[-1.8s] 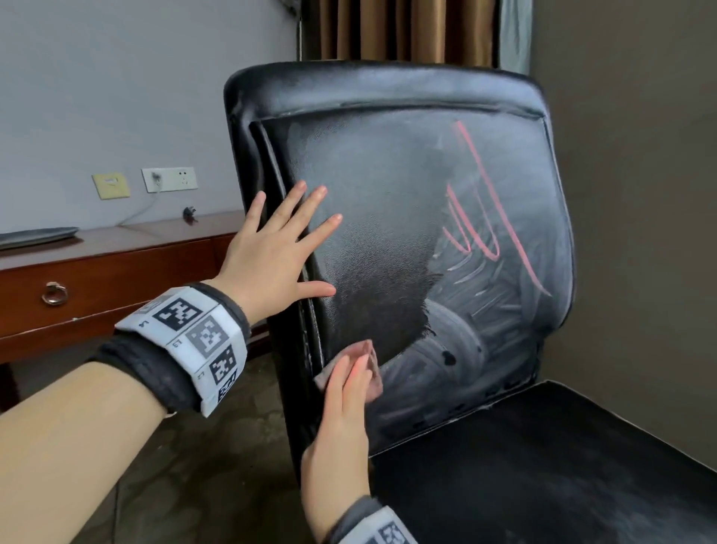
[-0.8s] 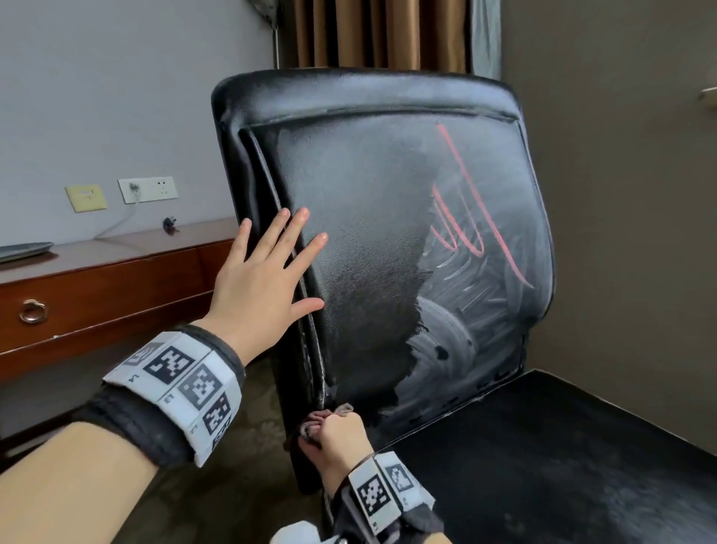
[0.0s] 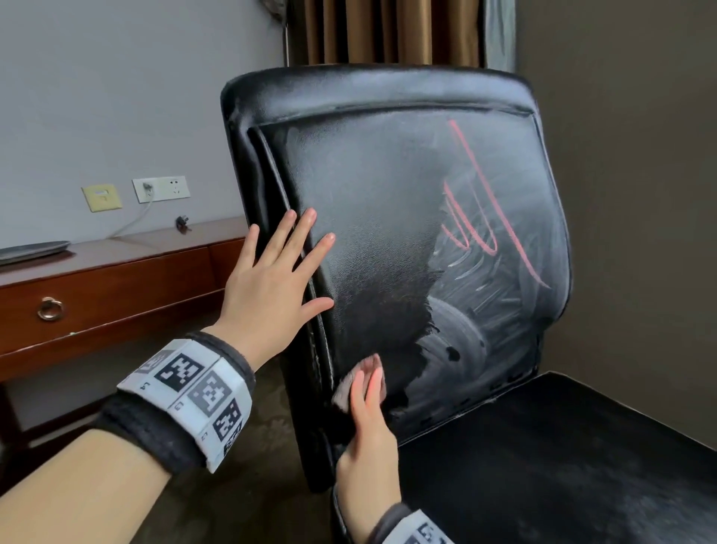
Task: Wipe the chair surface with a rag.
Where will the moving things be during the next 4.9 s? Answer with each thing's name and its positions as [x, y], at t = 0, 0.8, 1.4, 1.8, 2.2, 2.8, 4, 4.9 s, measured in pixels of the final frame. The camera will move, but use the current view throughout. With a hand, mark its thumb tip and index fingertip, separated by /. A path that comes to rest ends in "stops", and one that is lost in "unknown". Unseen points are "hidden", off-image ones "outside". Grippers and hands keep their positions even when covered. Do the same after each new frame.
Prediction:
pinkish-brown rag: [361, 381] hidden hidden [412, 423] [470, 294] [443, 313] [475, 243] [486, 154]
left hand: [331, 300]/[322, 239] [331, 304]/[325, 241] [363, 363]/[380, 296] [366, 324]/[381, 245] [383, 335]/[377, 244] [362, 379]/[355, 274] [368, 330]/[361, 222] [390, 232]/[412, 141]

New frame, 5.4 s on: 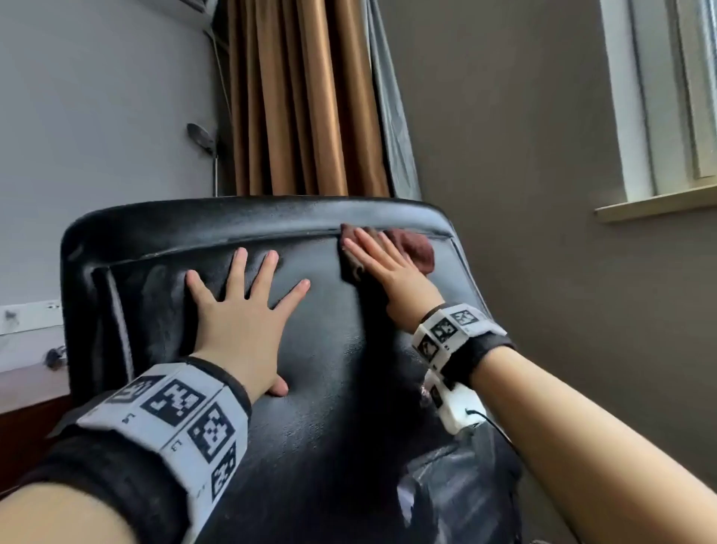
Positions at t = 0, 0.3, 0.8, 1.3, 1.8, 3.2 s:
pinkish-brown rag: [390, 251] [448, 249] [481, 308] [487, 345] [505, 361] [418, 520]
left hand: [289, 385]/[304, 275] [285, 386]/[301, 277] [292, 382]/[296, 281] [285, 432]/[298, 319] [284, 446]/[293, 328] [293, 444]/[296, 335]
right hand: [401, 292]/[355, 233] [459, 296]/[441, 241] [456, 345]/[450, 274] [467, 390]/[462, 314] [482, 404]/[485, 331] outside/[411, 472]

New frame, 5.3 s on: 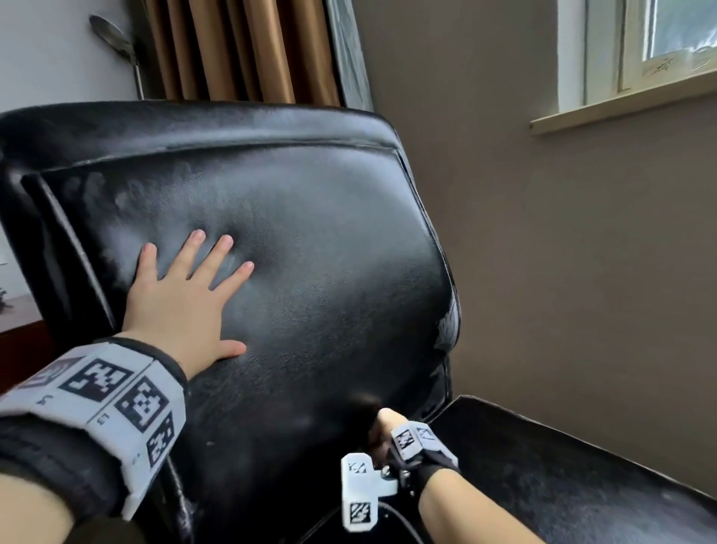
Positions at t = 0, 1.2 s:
pinkish-brown rag: [378, 433] [348, 428]
right hand: [359, 456]/[367, 450] [321, 442]/[336, 427]

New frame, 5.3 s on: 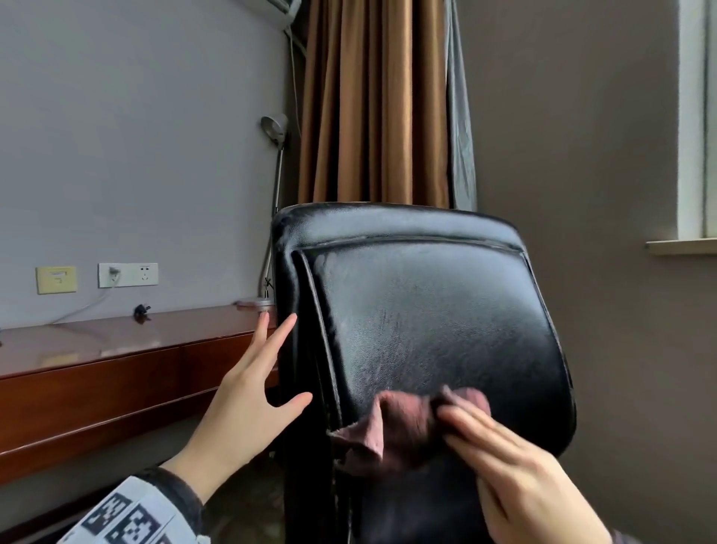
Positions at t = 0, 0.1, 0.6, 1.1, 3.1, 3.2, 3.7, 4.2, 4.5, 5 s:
pinkish-brown rag: [406, 426] [399, 388] [414, 339] [452, 360] [318, 195] [280, 180] hidden hidden hidden hidden
black leather swivel chair: [426, 404] [426, 404] [426, 404] [426, 404] [376, 172] [367, 186] hidden hidden hidden hidden
left hand: [314, 401]/[296, 314] [335, 393]/[306, 301] [354, 375]/[317, 291] [360, 378]/[322, 291] outside/[139, 27] [197, 109]/[208, 84] unknown
right hand: [451, 453]/[432, 443] [442, 395]/[414, 378] [403, 388]/[387, 331] [454, 413]/[430, 344] [328, 212]/[322, 179] [307, 194]/[294, 166] unknown

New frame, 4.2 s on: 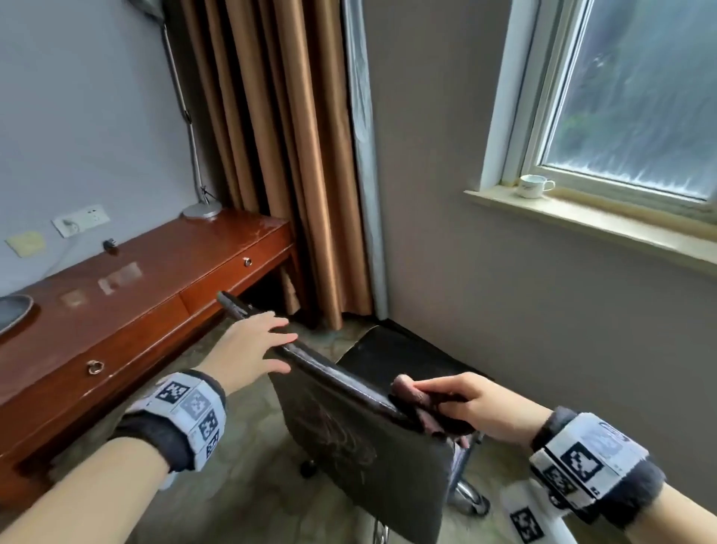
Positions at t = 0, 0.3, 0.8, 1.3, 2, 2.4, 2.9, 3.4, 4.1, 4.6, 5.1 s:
pinkish-brown rag: [423, 404] [481, 398] [574, 345] [547, 323] [537, 327] [535, 357] [517, 391] [539, 359] [465, 412] [500, 374] [551, 327]
black leather swivel chair: [358, 435] [372, 438] [418, 437] [476, 405] [500, 397] [513, 400] [499, 404] [489, 396] stops
left hand: [292, 363]/[299, 328] [321, 363]/[317, 349] [431, 419]/[404, 396] [410, 403]/[413, 371] [464, 400]/[458, 378] [486, 399]/[492, 383] [488, 392]/[479, 369] [479, 399]/[471, 376] [463, 412]/[455, 391] [442, 417]/[444, 407] [430, 422]/[428, 415]
right hand: [443, 406]/[399, 393] [512, 407]/[467, 382] [570, 388]/[554, 356] [526, 346]/[519, 325] [532, 363]/[519, 336] [529, 387]/[520, 379] [510, 414]/[495, 405] [520, 381]/[517, 371] [462, 428]/[456, 416] [506, 386]/[487, 373] [540, 344]/[533, 318]

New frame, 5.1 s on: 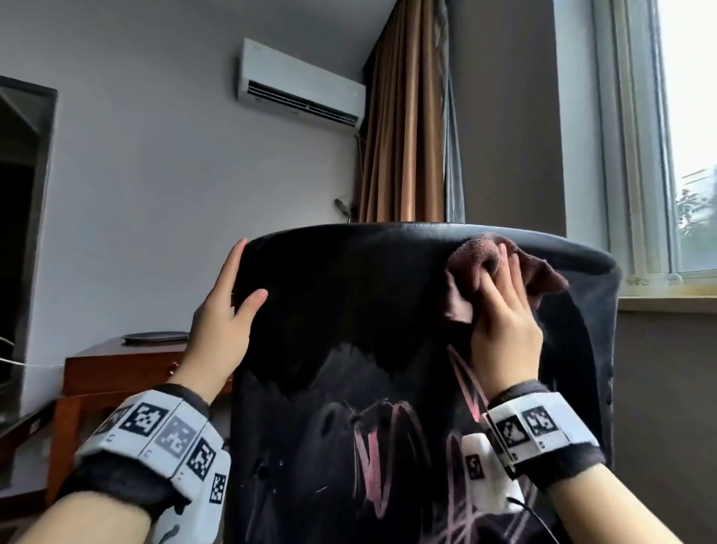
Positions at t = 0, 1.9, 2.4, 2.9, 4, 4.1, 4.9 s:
pinkish-brown rag: [499, 276] [292, 483] [286, 497] [281, 484] outside outside outside
left hand: [264, 287]/[244, 234] [235, 413]/[257, 404] [227, 436]/[252, 437] [228, 504]/[242, 516] outside outside outside
right hand: [477, 295]/[472, 264] [266, 497]/[245, 493] [262, 530]/[241, 504] outside/[253, 540] outside outside outside

